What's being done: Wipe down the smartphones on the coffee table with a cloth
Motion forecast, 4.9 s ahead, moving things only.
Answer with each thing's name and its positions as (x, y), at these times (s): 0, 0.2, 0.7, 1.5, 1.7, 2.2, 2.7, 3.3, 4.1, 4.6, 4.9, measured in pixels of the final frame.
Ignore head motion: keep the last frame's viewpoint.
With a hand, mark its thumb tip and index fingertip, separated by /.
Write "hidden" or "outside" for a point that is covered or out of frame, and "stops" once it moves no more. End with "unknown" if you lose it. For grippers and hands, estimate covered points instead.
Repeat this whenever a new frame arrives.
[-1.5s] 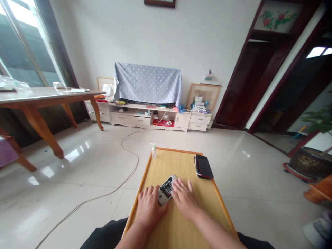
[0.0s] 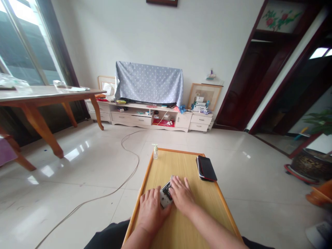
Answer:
small white wipe cloth: hidden hidden hidden (176, 179) (177, 180) (178, 183) (180, 184) (180, 184) (175, 178) (174, 176) (165, 183)
left hand: (165, 204)/(161, 189) (164, 204)/(162, 190) (167, 204)/(164, 193) (168, 205)/(165, 195) (167, 204)/(165, 195) (168, 209)/(164, 197) (166, 211)/(163, 196) (161, 202)/(161, 197) (159, 198)/(160, 193) stops
right hand: (169, 191)/(168, 182) (169, 198)/(167, 186) (173, 204)/(168, 192) (173, 192)/(170, 185) (170, 193)/(169, 184) (178, 188)/(177, 182) (180, 183)/(180, 181) (180, 181)/(180, 183) (176, 178)/(174, 177) (173, 178)/(172, 181) (168, 183)/(165, 186)

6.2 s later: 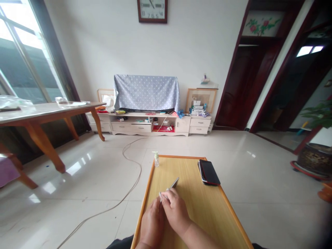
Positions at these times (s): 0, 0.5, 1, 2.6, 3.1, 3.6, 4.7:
white smartphone: (172, 187) (168, 195) (169, 196) (174, 198) (172, 198) (173, 196) (172, 193)
small white wipe cloth: (161, 196) (180, 188) (183, 194) (184, 194) (178, 194) (169, 201) (169, 189)
left hand: (162, 205)/(165, 200) (162, 205)/(163, 206) (161, 201)/(161, 195) (173, 212)/(165, 195) (168, 211)/(163, 196) (165, 211)/(161, 195) (166, 209)/(159, 192)
right hand: (164, 196)/(161, 196) (180, 182)/(178, 183) (181, 189)/(181, 190) (189, 188)/(186, 188) (176, 206)/(173, 197) (169, 214)/(164, 203) (167, 199)/(164, 191)

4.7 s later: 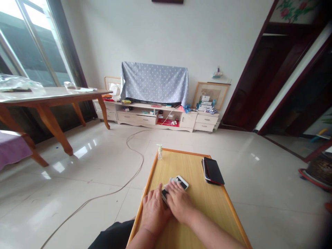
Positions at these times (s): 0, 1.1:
small white wipe cloth: (172, 183) (182, 175)
right hand: (169, 192)/(166, 184) (175, 184)/(172, 179)

